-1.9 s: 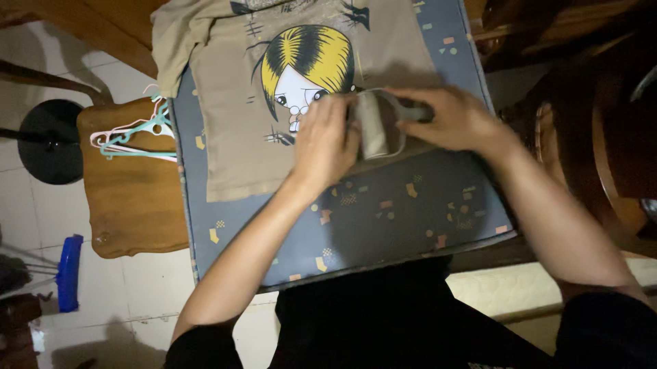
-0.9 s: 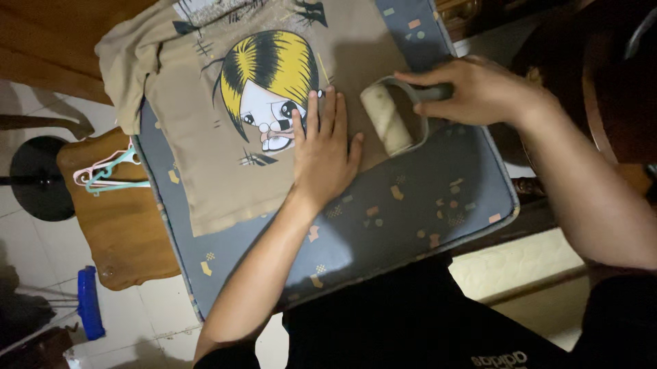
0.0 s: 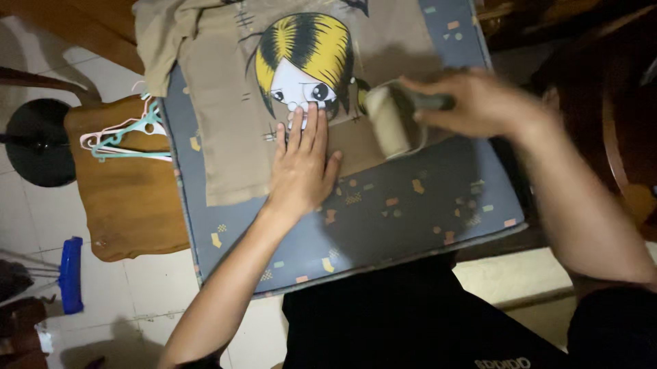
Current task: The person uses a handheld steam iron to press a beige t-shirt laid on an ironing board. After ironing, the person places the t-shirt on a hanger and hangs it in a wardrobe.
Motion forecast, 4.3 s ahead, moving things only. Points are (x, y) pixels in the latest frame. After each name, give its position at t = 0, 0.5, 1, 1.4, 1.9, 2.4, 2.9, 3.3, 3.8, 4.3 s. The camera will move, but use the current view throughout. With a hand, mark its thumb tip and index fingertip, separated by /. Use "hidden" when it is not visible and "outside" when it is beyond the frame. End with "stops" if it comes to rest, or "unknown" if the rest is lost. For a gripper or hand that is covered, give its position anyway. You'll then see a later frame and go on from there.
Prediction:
grey-handled lint roller: (406, 115) (368, 140) (336, 153) (350, 159) (296, 164) (256, 171) (210, 189) (227, 188) (216, 189) (307, 157)
left hand: (338, 158)/(320, 114) (322, 169)/(302, 124) (283, 187)/(257, 147) (256, 194)/(231, 156) (216, 211)/(209, 179) (203, 213)/(193, 179) (201, 213)/(191, 186) (203, 215)/(189, 188) (201, 216)/(189, 189) (200, 213)/(187, 182)
right hand: (419, 122)/(404, 83) (378, 146)/(364, 106) (346, 163)/(329, 120) (373, 164)/(365, 129) (307, 170)/(293, 130) (266, 181)/(251, 139) (219, 196)/(198, 153) (234, 200)/(215, 154) (229, 199)/(208, 157) (312, 162)/(294, 120)

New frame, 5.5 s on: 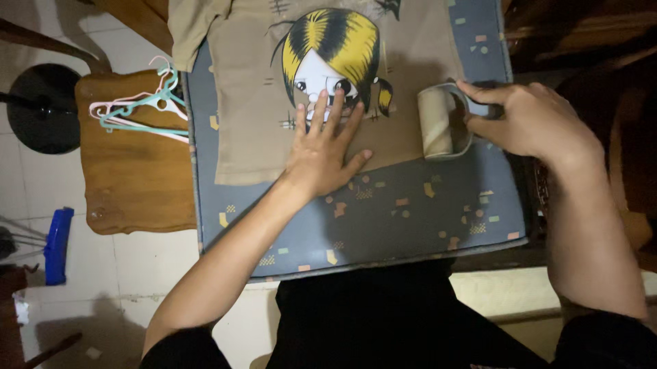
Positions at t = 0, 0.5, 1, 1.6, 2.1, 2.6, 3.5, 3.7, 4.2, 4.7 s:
grey-handled lint roller: (455, 119) (407, 97) (455, 92) (476, 85) (265, 131) (232, 138) (212, 152) (230, 147) (255, 134) (311, 108)
left hand: (366, 157)/(357, 108) (369, 125)/(366, 77) (388, 128)/(381, 84) (363, 122)/(362, 81) (227, 154)/(224, 122) (199, 170)/(199, 139) (200, 175)/(196, 153) (197, 176)/(194, 154) (194, 167)/(193, 145) (274, 112)/(254, 75)
right hand: (475, 127)/(471, 92) (418, 101)/(412, 59) (473, 102)/(468, 68) (493, 91)/(488, 60) (270, 132)/(258, 95) (229, 143)/(224, 106) (219, 159)/(212, 117) (230, 155)/(225, 115) (256, 140)/(249, 98) (319, 116)/(312, 77)

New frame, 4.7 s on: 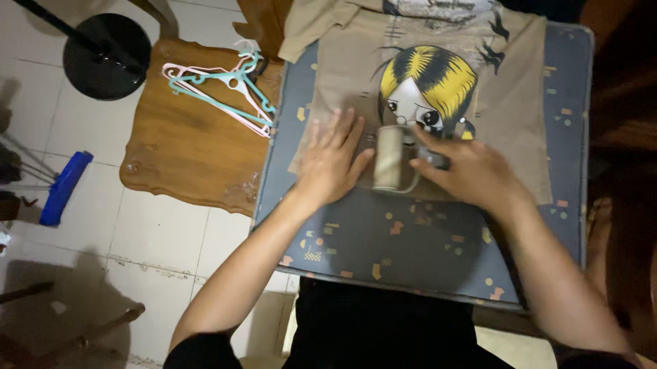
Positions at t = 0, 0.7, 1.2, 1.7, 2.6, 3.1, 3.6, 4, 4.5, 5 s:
grey-handled lint roller: (407, 159) (459, 155) (481, 151) (500, 150) (520, 66) (512, 121) (515, 157) (514, 72) (484, 131) (477, 68)
beige printed t-shirt: (430, 53) (430, 53) (430, 53) (430, 53) (444, 34) (439, 66) (440, 89) (428, 107) (415, 177) (416, 178)
left hand: (370, 153)/(360, 115) (400, 152)/(396, 105) (426, 163)/(420, 111) (429, 171)/(421, 111) (398, 102)/(382, 56) (390, 147)/(374, 95) (385, 173)/(370, 117) (390, 109)/(374, 61) (373, 165)/(357, 119) (388, 89)/(369, 52)
right hand: (414, 168)/(414, 131) (467, 162)/(469, 125) (488, 154)/(492, 116) (510, 162)/(513, 118) (507, 92)/(549, 40) (503, 161)/(537, 116) (521, 204)/(548, 155) (513, 105)/(545, 59) (489, 171)/(513, 134) (479, 106)/(504, 62)

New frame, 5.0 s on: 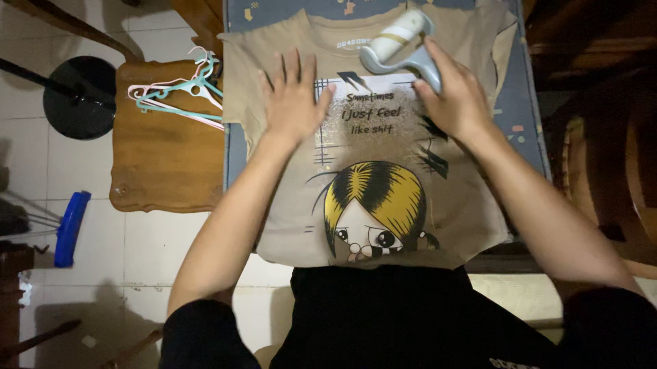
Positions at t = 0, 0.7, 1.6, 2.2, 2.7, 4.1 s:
grey-handled lint roller: (406, 51) (395, 41) (389, 44) (377, 24) outside outside
beige printed t-shirt: (374, 168) (368, 153) (369, 154) (360, 135) (355, 98) (357, 136)
left hand: (331, 87)/(306, 55) (258, 47)/(227, 20) (284, 59)/(264, 34) (226, 33)/(201, 16) outside (457, 41)/(456, 2)
right hand: (416, 87)/(429, 41) (407, 81)/(415, 43) (405, 80)/(413, 41) (399, 52)/(399, 19) outside (492, 24)/outside

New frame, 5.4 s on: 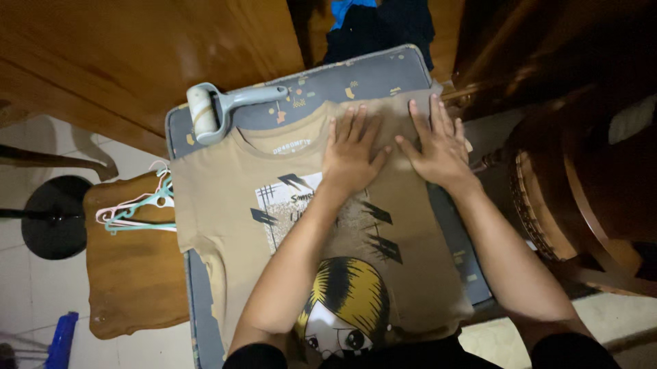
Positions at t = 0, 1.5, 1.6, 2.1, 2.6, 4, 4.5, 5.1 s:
beige printed t-shirt: (334, 251) (348, 260) stops
left hand: (388, 150)/(377, 112) (378, 146)/(368, 116) (375, 148)/(364, 118) (313, 181)/(290, 149) (314, 174)/(286, 144) unknown
right hand: (397, 142)/(412, 100) (392, 148)/(396, 111) (393, 150)/(398, 112) (364, 166)/(369, 127) (366, 155)/(370, 114) unknown

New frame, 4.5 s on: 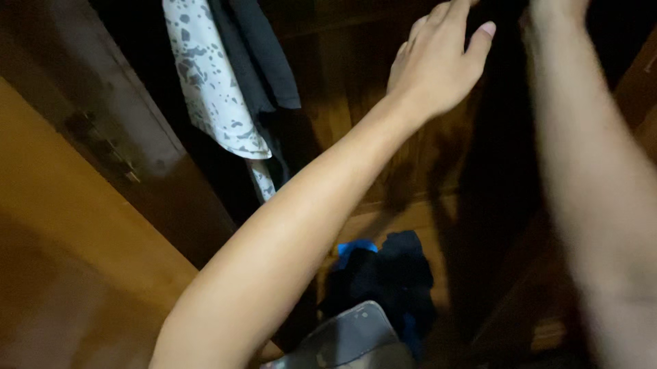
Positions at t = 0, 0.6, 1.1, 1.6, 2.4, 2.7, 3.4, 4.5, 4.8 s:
black clothes hanger: hidden hidden hidden hidden (421, 323) outside outside outside outside
left hand: (485, 29)/outside (451, 12)/outside (468, 4)/outside (438, 22)/outside (343, 362)/(335, 345) outside outside outside outside

